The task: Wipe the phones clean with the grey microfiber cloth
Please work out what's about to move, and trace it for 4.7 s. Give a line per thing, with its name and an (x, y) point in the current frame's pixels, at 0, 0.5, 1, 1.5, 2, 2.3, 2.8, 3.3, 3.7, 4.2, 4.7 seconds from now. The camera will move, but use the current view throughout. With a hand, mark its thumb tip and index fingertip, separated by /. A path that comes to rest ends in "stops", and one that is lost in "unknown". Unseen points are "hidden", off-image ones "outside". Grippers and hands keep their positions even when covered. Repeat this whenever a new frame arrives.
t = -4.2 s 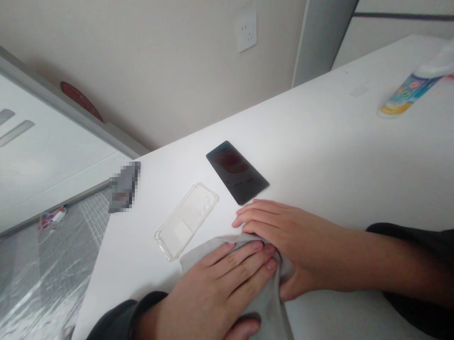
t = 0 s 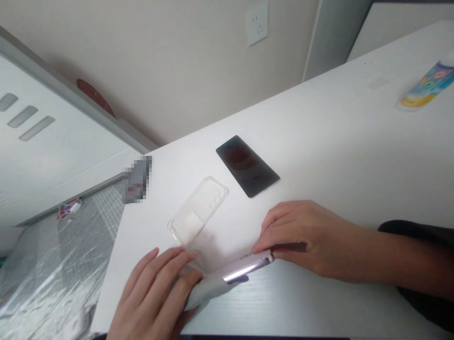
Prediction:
grey microfiber cloth: (204, 291) (217, 279) (257, 262) (216, 274) (210, 284) (223, 253) (223, 246) (223, 244) (221, 247) (214, 243) (217, 223)
smartphone with lilac edges: (231, 273) (237, 264) (237, 254) (237, 243) (239, 251) (238, 240) (230, 239) (231, 235) (234, 247) (229, 250) (233, 227)
left hand: (187, 293)/(194, 278) (219, 286)/(217, 273) (247, 266)/(247, 270) (221, 263)/(213, 270) (229, 239)/(244, 243) (241, 190)/(246, 209) (221, 189)/(238, 198) (224, 192)/(247, 199) (224, 192)/(243, 198) (213, 193)/(242, 195) (219, 198)/(246, 197)
right hand: (263, 248)/(253, 257) (261, 251)/(250, 257) (269, 246)/(259, 259) (257, 238)/(239, 226) (248, 235)/(219, 190) (229, 194)/(217, 180) (229, 325)/(206, 189) (225, 300)/(209, 192) (232, 301)/(208, 212) unknown

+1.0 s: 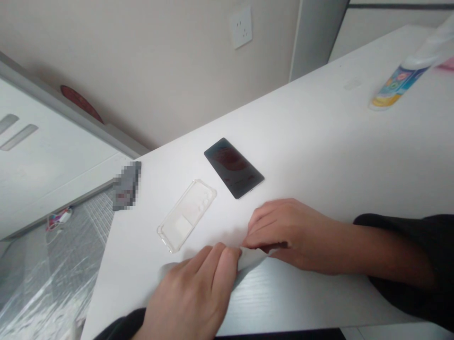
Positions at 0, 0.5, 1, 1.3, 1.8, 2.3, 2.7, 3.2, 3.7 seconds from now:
grey microfiber cloth: (243, 263) (204, 277) (195, 288) (209, 256) (210, 249) (210, 247) (207, 250) (199, 247) (203, 227)
smartphone with lilac edges: (225, 256) (224, 245) (222, 253) (222, 242) (214, 242) (216, 238) (218, 249) (213, 253) (217, 230)
left hand: (233, 267)/(234, 271) (208, 266)/(203, 273) (212, 242)/(230, 244) (224, 193)/(231, 211) (206, 192)/(224, 201) (208, 196)/(233, 201) (207, 196)/(228, 200) (195, 198)/(227, 197) (201, 202)/(231, 199)
right hand: (256, 246)/(247, 259) (242, 239)/(225, 228) (227, 237)/(204, 194) (211, 198)/(203, 184) (214, 327)/(189, 194) (211, 303)/(192, 196) (220, 303)/(192, 217) unknown

